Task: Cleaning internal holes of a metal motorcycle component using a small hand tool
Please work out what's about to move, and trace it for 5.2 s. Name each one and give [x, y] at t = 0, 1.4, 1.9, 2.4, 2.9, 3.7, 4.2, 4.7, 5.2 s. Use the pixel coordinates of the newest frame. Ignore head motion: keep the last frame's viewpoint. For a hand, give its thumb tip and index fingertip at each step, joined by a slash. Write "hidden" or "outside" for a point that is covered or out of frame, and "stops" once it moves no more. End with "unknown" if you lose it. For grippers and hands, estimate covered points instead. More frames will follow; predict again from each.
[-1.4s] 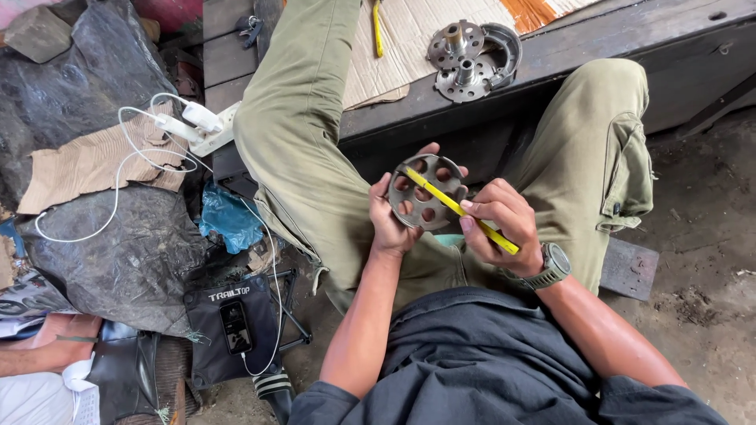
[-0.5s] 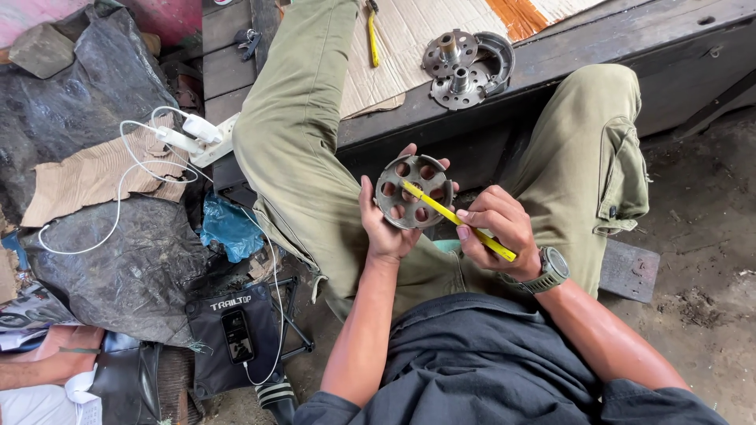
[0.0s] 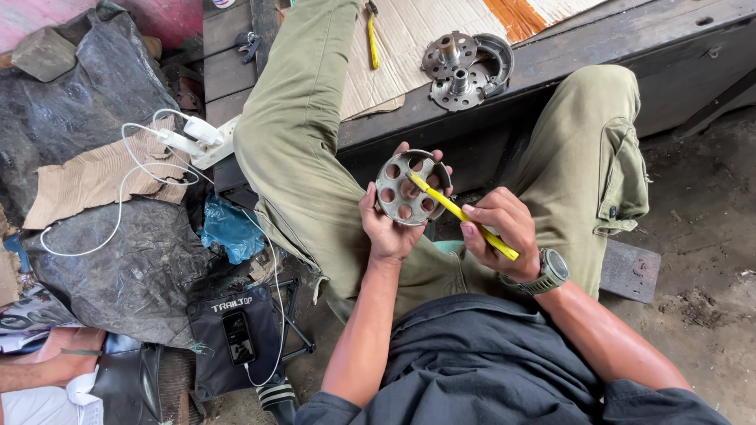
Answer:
round perforated metal clutch drum: [412, 188] [416, 184] [415, 182] [428, 188] [416, 187] [420, 190] [417, 189] [420, 193] [413, 186]
yellow-handled wire brush: [462, 215] [454, 218] [459, 214] [452, 203] [444, 213] [447, 214] [445, 212] [447, 212] [464, 213]
left hand: [369, 182]/[405, 144] [371, 175]/[413, 145] [373, 186]/[406, 146] [388, 182]/[423, 149] [371, 178]/[409, 146] [380, 182]/[410, 147] [376, 182]/[408, 148] [371, 178]/[413, 149] [369, 178]/[402, 145]
right hand: [467, 225]/[462, 213] [456, 226]/[454, 217] [461, 222]/[460, 209] [452, 212]/[453, 201] [445, 224]/[445, 212] [449, 223]/[448, 214] [447, 224]/[448, 212] [449, 221]/[450, 211] [469, 221]/[464, 209]

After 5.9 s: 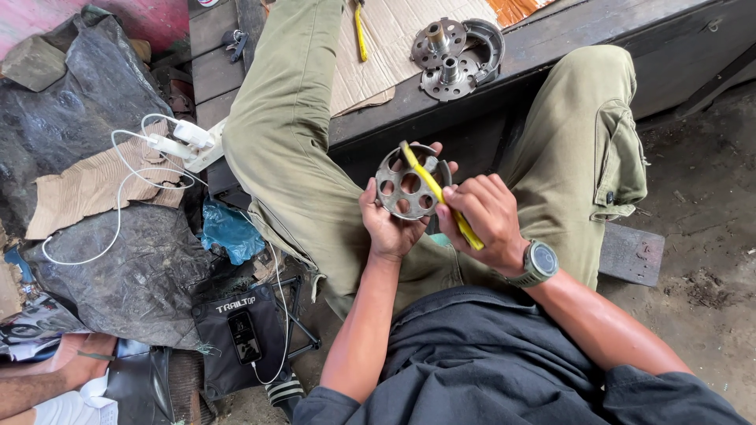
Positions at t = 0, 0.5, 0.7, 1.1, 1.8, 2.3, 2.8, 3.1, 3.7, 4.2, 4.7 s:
round perforated metal clutch drum: [412, 182] [408, 181] [403, 181] [406, 182] [407, 183] [410, 188] [422, 192] [424, 193] [428, 196] [433, 200] [435, 202]
yellow-handled wire brush: [442, 197] [441, 199] [438, 212] [440, 207] [430, 223] [478, 179] [475, 179] [469, 183] [477, 174] [472, 182] [465, 190]
left hand: [372, 178]/[410, 146] [368, 178]/[407, 145] [362, 179]/[402, 144] [363, 178]/[405, 143] [362, 182]/[405, 143] [364, 179]/[414, 147] [380, 175]/[426, 153] [380, 174]/[430, 151] [389, 168]/[421, 167] [399, 172]/[430, 166] [396, 179]/[427, 179]
right hand: [441, 207]/[443, 196] [439, 209]/[442, 200] [440, 220]/[441, 211] [439, 221]/[439, 210] [435, 234]/[430, 222] [490, 174]/[481, 173] [489, 169]/[474, 172] [473, 175]/[467, 168] [484, 166]/[479, 169] [477, 173]/[474, 181] [469, 182]/[465, 193]

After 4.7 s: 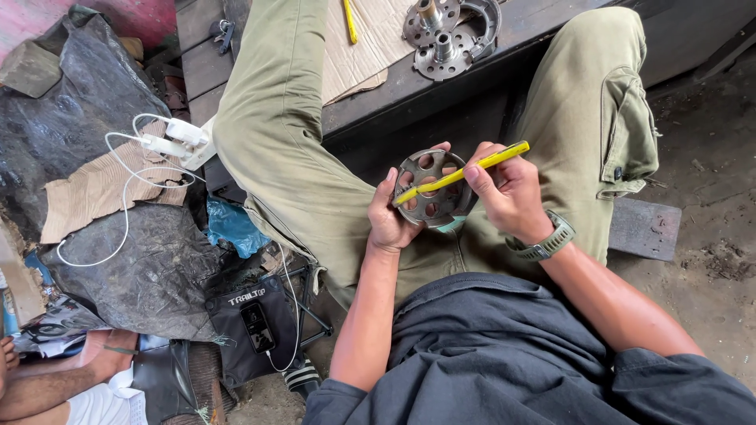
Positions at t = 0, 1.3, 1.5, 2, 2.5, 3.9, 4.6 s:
yellow-handled wire brush: [463, 174] [474, 165] [468, 172] [481, 160] [472, 168] [470, 175] [468, 175]
left hand: [391, 166]/[423, 165] [386, 157]/[441, 148] [389, 156]/[442, 147] [382, 169]/[438, 150] [384, 162]/[443, 150] [386, 168]/[427, 174] [381, 154]/[441, 157]
right hand: [466, 165]/[463, 177] [476, 156]/[472, 167] [471, 164]/[468, 173] [488, 148]/[482, 160] [476, 162]/[473, 170] [472, 167]/[470, 177] [470, 165]/[468, 174]

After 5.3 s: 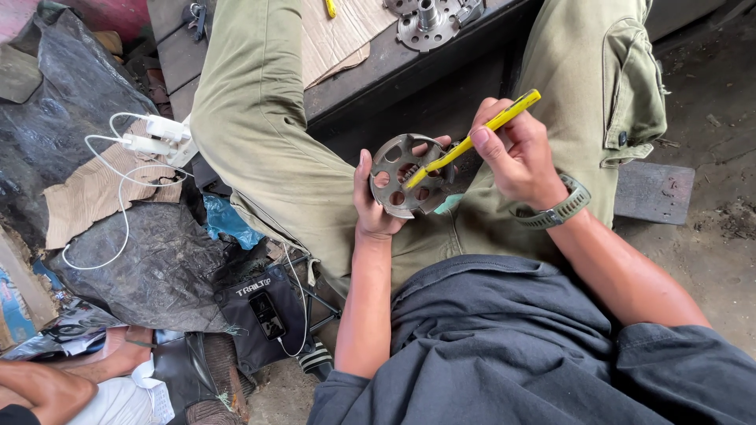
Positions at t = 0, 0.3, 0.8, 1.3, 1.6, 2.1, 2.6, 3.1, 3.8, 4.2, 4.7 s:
round perforated metal clutch drum: [411, 175] [410, 175] [412, 174] [411, 171] [409, 171] [409, 172] [400, 163] [406, 149] [403, 157] [389, 155] [372, 155]
yellow-handled wire brush: [472, 139] [481, 141] [473, 139] [462, 152] [461, 154] [466, 147] [505, 109] [473, 125] [468, 122] [493, 106] [465, 126]
left hand: [360, 151]/[433, 136] [356, 149]/[432, 139] [358, 147]/[432, 137] [362, 143]/[431, 135] [363, 145]/[430, 134] [360, 142]/[431, 134] [352, 149]/[417, 123] [389, 136]/[380, 131] [356, 144]/[380, 121] [348, 157]/[378, 111] [322, 153]/[360, 111]
right hand: [475, 129]/[470, 136] [483, 129]/[478, 139] [475, 130]/[472, 123] [452, 157]/[463, 137] [450, 159]/[461, 141] [450, 153]/[461, 134] [514, 95]/[527, 90] [480, 113]/[487, 103] [476, 111]/[481, 99] [503, 91]/[511, 88] [473, 160]/[443, 128]

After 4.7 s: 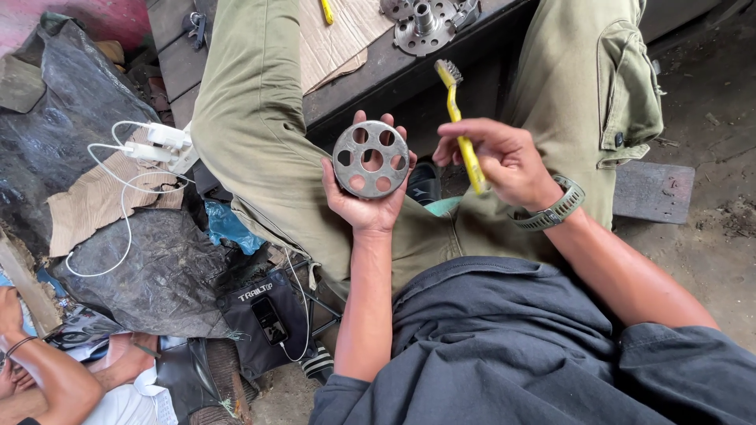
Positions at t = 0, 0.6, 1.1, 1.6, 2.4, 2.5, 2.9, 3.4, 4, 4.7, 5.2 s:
yellow-handled wire brush: [462, 130] [461, 142] [439, 173] [446, 166] [446, 164] [441, 172] [444, 168] [438, 178] [438, 177] [455, 156] [450, 167]
left hand: [321, 159]/[358, 116] [324, 160]/[356, 116] [328, 170]/[353, 118] [330, 179]/[347, 123] [334, 182]/[350, 124] [334, 181]/[351, 124] [330, 180]/[350, 124] [329, 179]/[350, 124] [326, 179]/[348, 123] [321, 172]/[350, 122] [325, 169]/[355, 121]
right hand: [470, 163]/[440, 132] [447, 144]/[437, 122] [426, 174]/[425, 172] [424, 172]/[436, 175] [424, 174]/[435, 177] [416, 183]/[429, 186] [416, 180]/[430, 182] [411, 191]/[424, 191] [412, 190]/[427, 191] [429, 166]/[439, 167] [421, 182]/[432, 183]

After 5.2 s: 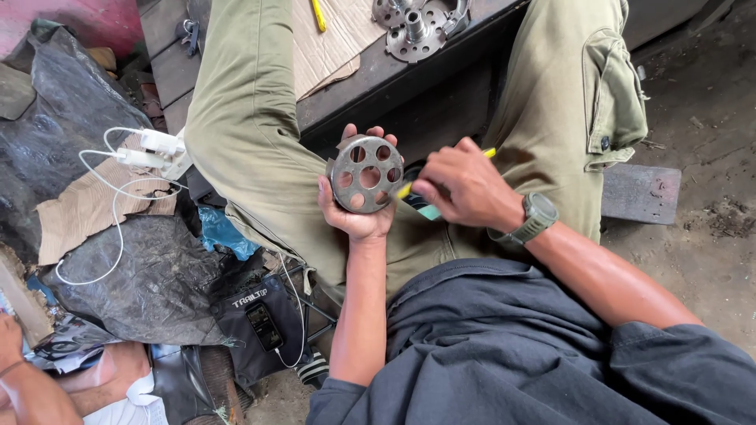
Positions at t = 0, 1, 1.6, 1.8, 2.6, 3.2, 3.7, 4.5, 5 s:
yellow-handled wire brush: [443, 172] [455, 155] [456, 156] [455, 156] [455, 160] [452, 160] [461, 150] [453, 161] [458, 155]
left hand: [320, 175]/[349, 127] [328, 176]/[361, 128] [334, 174]/[369, 128] stops
right hand: [415, 187]/[426, 188] [427, 164]/[434, 167] [429, 165]/[433, 157] [429, 166]/[437, 159] [426, 168]/[439, 167] [424, 168]/[436, 168] [433, 156]/[444, 156] [425, 168]/[435, 170] [428, 163]/[439, 165]

